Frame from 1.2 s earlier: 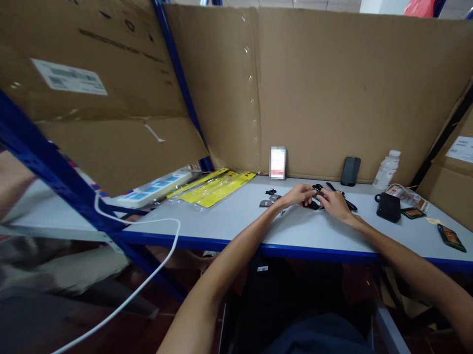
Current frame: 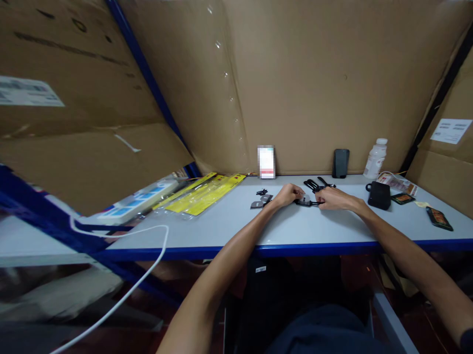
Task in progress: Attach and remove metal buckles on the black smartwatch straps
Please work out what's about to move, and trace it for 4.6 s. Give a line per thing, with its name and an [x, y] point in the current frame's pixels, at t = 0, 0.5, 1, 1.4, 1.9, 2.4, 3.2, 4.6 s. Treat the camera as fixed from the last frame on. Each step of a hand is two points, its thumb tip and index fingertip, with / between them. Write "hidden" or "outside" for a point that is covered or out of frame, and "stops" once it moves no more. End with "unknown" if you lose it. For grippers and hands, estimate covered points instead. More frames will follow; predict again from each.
left hand: [302, 197]/[305, 197] [303, 189]/[300, 189] [307, 192]/[305, 191] [310, 192]/[308, 194] [311, 195]/[305, 196] [305, 189]/[302, 191] [307, 197]/[308, 198] [257, 188]/[259, 188]
right hand: [323, 206]/[321, 205] [322, 205]/[321, 206] [313, 201]/[315, 202] [309, 199]/[312, 202] [309, 193]/[313, 187] [317, 206]/[320, 204] [325, 205]/[321, 206] [318, 196]/[318, 198]

